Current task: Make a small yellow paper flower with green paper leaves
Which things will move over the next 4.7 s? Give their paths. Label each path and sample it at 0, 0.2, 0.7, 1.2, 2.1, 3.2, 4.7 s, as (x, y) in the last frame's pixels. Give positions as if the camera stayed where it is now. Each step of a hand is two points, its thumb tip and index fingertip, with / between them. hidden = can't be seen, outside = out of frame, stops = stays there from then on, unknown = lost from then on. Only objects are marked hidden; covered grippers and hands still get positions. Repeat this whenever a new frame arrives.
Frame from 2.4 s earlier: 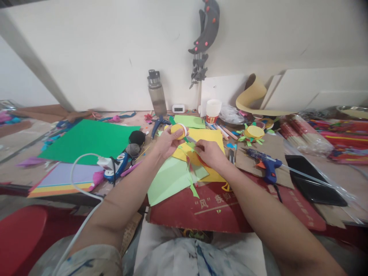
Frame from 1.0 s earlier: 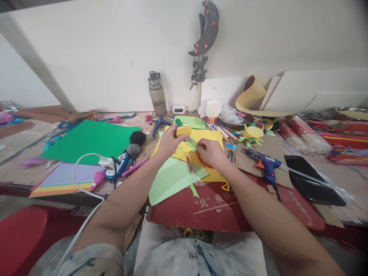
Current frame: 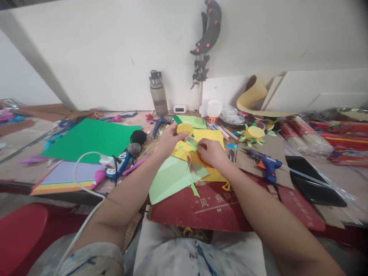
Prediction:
light green paper leaf strip: (193, 142) (192, 142) (194, 142) (197, 142) (201, 148) stops
blue hot glue gun: (268, 164) (268, 164) (268, 164) (268, 164) (268, 164) (268, 164) (280, 143)
left hand: (190, 134)/(185, 131) (190, 133)/(183, 133) (192, 137)/(189, 132) (192, 141)/(187, 134) (189, 140)/(185, 132) (189, 138)/(184, 132) (185, 135)/(184, 132)
right hand: (199, 147)/(197, 149) (199, 147)/(197, 148) (201, 144)/(199, 147) (204, 144)/(202, 149) (205, 140)/(205, 139) (208, 136)/(208, 139) (259, 148)/(269, 148)

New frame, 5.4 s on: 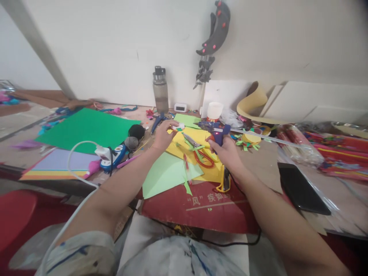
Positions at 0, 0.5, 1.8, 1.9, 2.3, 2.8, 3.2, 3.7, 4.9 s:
yellow paper flower disc with dark green leaf: (178, 127) (182, 129) (182, 131) (182, 131) (183, 131) (180, 129) (181, 129) (182, 129) (185, 130)
blue hot glue gun: (217, 132) hidden (209, 137) (209, 137) (209, 138) (211, 137) (213, 136) (214, 135) hidden
left hand: (179, 130)/(178, 127) (185, 132)/(181, 129) (179, 130)/(184, 134) (179, 131)/(183, 135) (179, 130)/(184, 134) (176, 129)/(181, 131) (176, 131)/(181, 130) (176, 131)/(181, 130) (179, 133)/(185, 131)

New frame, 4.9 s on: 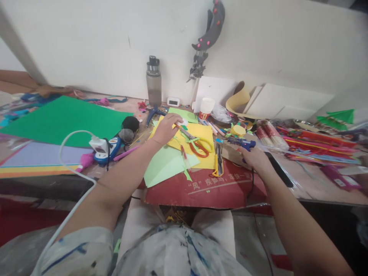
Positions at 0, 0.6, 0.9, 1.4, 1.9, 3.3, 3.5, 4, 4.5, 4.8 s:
yellow paper flower disc with dark green leaf: (182, 123) (180, 121) (181, 122) (182, 123) (183, 124) (191, 131) (191, 131) (193, 133) stops
light green paper leaf strip: (193, 140) (193, 140) (193, 140) (192, 141) (201, 124) (199, 132) (200, 133) (206, 130) stops
left hand: (175, 126)/(182, 124) (174, 124)/(181, 121) (174, 125)/(181, 122) (176, 126)/(182, 124) (179, 125)/(183, 125) (191, 132)/(191, 134) (191, 133)/(192, 133) (196, 137)/(192, 132) (197, 137)/(191, 128) (199, 136)/(192, 128)

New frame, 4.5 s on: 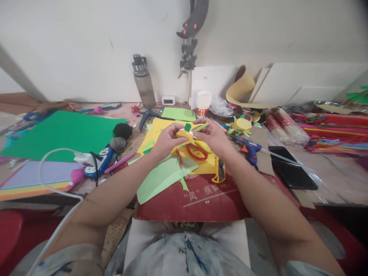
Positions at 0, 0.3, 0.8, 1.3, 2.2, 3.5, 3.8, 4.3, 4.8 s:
yellow paper flower disc with dark green leaf: (185, 136) (185, 137) (184, 136) (184, 136) (183, 135) (184, 135) (182, 132) stops
left hand: (190, 140)/(183, 130) (191, 140)/(184, 130) (190, 137)/(184, 130) (189, 137)/(183, 129) (189, 136)/(183, 128) (189, 136)/(183, 127) (185, 134)/(180, 123) (183, 132)/(179, 121) (184, 131)/(179, 124)
right hand: (190, 135)/(194, 125) (192, 134)/(193, 125) (194, 131)/(193, 126) (191, 132)/(194, 133) (194, 130)/(195, 132) (194, 127)/(198, 132) (192, 130)/(194, 128) (191, 134)/(193, 127) (189, 135)/(189, 127)

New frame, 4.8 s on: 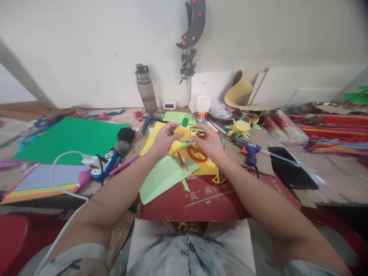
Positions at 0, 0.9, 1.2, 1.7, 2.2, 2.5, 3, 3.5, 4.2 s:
light green paper leaf strip: (197, 128) (199, 130) (200, 129) (200, 128) (199, 128) (199, 128) (196, 132) (198, 135) (190, 131)
left hand: (185, 134)/(180, 127) (188, 137)/(181, 129) (188, 137)/(183, 131) (187, 135)/(182, 129) (187, 136)/(182, 130) (187, 136)/(182, 130) (188, 139)/(183, 132) (188, 139)/(186, 135) (180, 132)/(178, 126)
right hand: (190, 137)/(189, 130) (193, 131)/(194, 133) (197, 127)/(199, 133) (193, 131)/(195, 130) (192, 132)/(197, 136) (192, 132)/(197, 136) (195, 136)/(196, 130) (197, 138)/(197, 126) (195, 138)/(193, 135)

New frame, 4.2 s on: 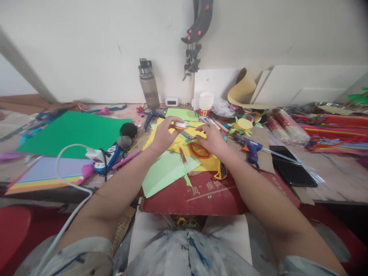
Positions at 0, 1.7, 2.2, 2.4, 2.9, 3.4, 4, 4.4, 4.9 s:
light green paper leaf strip: (193, 127) (191, 116) (190, 113) stops
blue hot glue gun: (251, 147) (262, 133) (215, 125) (213, 127) (210, 131) stops
left hand: (183, 128)/(181, 122) (178, 127)/(181, 129) (177, 125)/(179, 126) (177, 125)/(179, 128) (176, 126)/(180, 129) (178, 127)/(181, 130) (177, 126)/(180, 130) stops
right hand: (197, 135)/(195, 132) (254, 148)/(259, 144) (209, 134)/(208, 134) (208, 137)/(207, 137) (205, 140)/(204, 136) stops

